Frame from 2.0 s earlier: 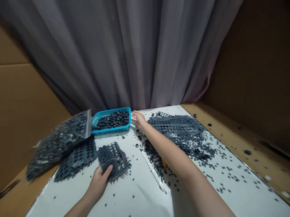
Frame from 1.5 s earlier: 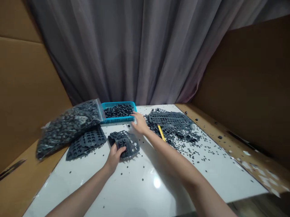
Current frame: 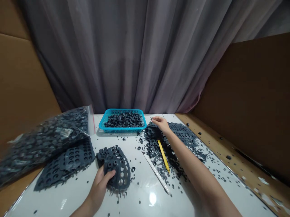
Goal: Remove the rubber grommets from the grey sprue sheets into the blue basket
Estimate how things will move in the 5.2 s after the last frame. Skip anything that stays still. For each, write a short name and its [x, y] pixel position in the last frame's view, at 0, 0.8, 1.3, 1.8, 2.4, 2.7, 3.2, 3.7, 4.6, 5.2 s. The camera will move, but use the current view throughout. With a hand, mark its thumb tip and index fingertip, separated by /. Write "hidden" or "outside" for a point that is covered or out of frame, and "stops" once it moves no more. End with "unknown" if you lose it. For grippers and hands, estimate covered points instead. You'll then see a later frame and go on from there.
grey rubber sprue sheet: [115, 167] [114, 169] [114, 168] [115, 168] [115, 168] [114, 170] [113, 177] [111, 179] [109, 184] [112, 173]
small handful of black rubber grommets: [152, 119] [165, 149] hidden hidden [151, 131] [156, 138] [125, 188] hidden hidden [135, 169]
left hand: [114, 168]/[113, 164] [115, 168]/[114, 163] [115, 169]/[115, 165] [114, 169]/[115, 164] [115, 168]/[115, 165] [115, 167]/[115, 164] [113, 170]/[119, 174] [112, 177]/[112, 190] [110, 166]/[111, 173] [108, 167]/[110, 174]
right hand: [151, 121]/[151, 120] [170, 149]/[162, 148] [161, 131]/[161, 130] [151, 120]/[151, 119] [149, 136]/[153, 124] [153, 141]/[157, 130] [117, 191]/[123, 185] [114, 185]/[121, 182] [127, 164]/[132, 172] [138, 157]/[132, 175]

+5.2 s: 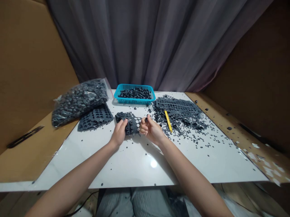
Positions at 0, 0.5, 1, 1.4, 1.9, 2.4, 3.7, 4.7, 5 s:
left hand: [126, 119]/[127, 125] [129, 121]/[130, 123] [132, 125]/[131, 132] [134, 126]/[131, 130] [135, 125]/[134, 130] [134, 121]/[135, 125] [133, 121]/[134, 128] [135, 124]/[131, 134] [134, 122]/[132, 128]
right hand: [149, 112]/[144, 124] [150, 112]/[144, 123] [133, 131]/[137, 130] [138, 128]/[138, 129] [134, 129]/[137, 133] [136, 124]/[140, 127] [134, 126]/[139, 131] [135, 128]/[136, 133] [139, 121]/[142, 126]

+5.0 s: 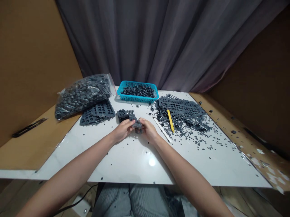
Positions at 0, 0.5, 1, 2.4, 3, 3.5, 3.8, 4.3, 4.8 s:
grey rubber sprue sheet: [131, 121] [131, 120] [129, 119] [129, 120] [131, 125] [131, 123] [131, 123] [132, 127] [131, 124]
small handful of black rubber grommets: hidden [149, 121] [144, 128] hidden hidden hidden hidden hidden hidden
left hand: [136, 119]/[134, 125] [137, 120]/[135, 127] [137, 129]/[130, 134] [140, 134]/[136, 136] [136, 123]/[134, 129] [136, 132]/[129, 137] [140, 129]/[134, 135] [138, 126]/[137, 132] [136, 133]/[130, 138]
right hand: [142, 119]/[144, 124] [149, 119]/[147, 117] [137, 129]/[141, 131] [137, 126]/[140, 130] [151, 113]/[154, 121] [136, 127]/[140, 130] [137, 126]/[143, 131] [146, 117]/[148, 124] [136, 129]/[139, 133]

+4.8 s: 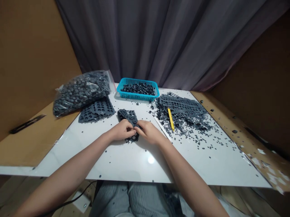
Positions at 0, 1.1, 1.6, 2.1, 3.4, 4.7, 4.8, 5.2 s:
left hand: [135, 131]/[129, 136] [136, 123]/[133, 129] [138, 119]/[133, 128] [135, 117]/[133, 123] [131, 116]/[133, 117] [127, 110]/[127, 117] [127, 110]/[126, 117] [126, 112]/[122, 121]
right hand: [135, 127]/[139, 131] [138, 123]/[139, 125] [139, 120]/[141, 124] unknown

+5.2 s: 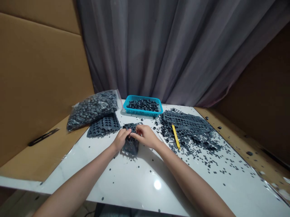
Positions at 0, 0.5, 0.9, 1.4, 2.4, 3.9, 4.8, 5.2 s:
grey rubber sprue sheet: [131, 140] [132, 142] [136, 135] [137, 133] [137, 135] [132, 138] [135, 136] [135, 136]
left hand: [131, 129]/[128, 138] [134, 126]/[129, 136] [130, 124]/[126, 135] [127, 125]/[126, 133] [132, 127]/[131, 135] [133, 129]/[133, 133] [133, 126]/[133, 131] [134, 127]/[134, 130]
right hand: [131, 135]/[139, 136] [134, 130]/[136, 133] [141, 123]/[145, 129] [149, 115]/[149, 124] [138, 125]/[139, 130] [133, 131]/[137, 134] [137, 127]/[139, 130] [138, 126]/[139, 127]

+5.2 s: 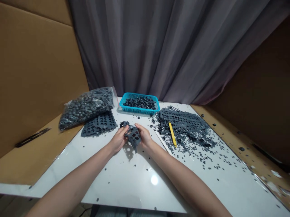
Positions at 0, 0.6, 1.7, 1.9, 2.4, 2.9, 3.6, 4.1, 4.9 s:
grey rubber sprue sheet: [132, 135] [131, 134] [130, 134] [126, 130] [130, 130] [130, 130] [129, 134] [128, 143] [128, 143]
small handful of black rubber grommets: hidden hidden hidden hidden [141, 123] [143, 123] [137, 130] hidden hidden
left hand: [130, 126]/[131, 129] [129, 123]/[129, 127] [129, 125]/[129, 127] [123, 121]/[121, 128] [126, 123]/[128, 128] [128, 124]/[128, 131] [130, 132]/[128, 138] unknown
right hand: [135, 125]/[136, 126] [134, 122]/[136, 126] [134, 124]/[138, 129] [145, 116]/[148, 122] [141, 122]/[140, 119] [145, 122]/[142, 117] [130, 134]/[134, 133] [132, 130]/[138, 135] [135, 127]/[136, 130]

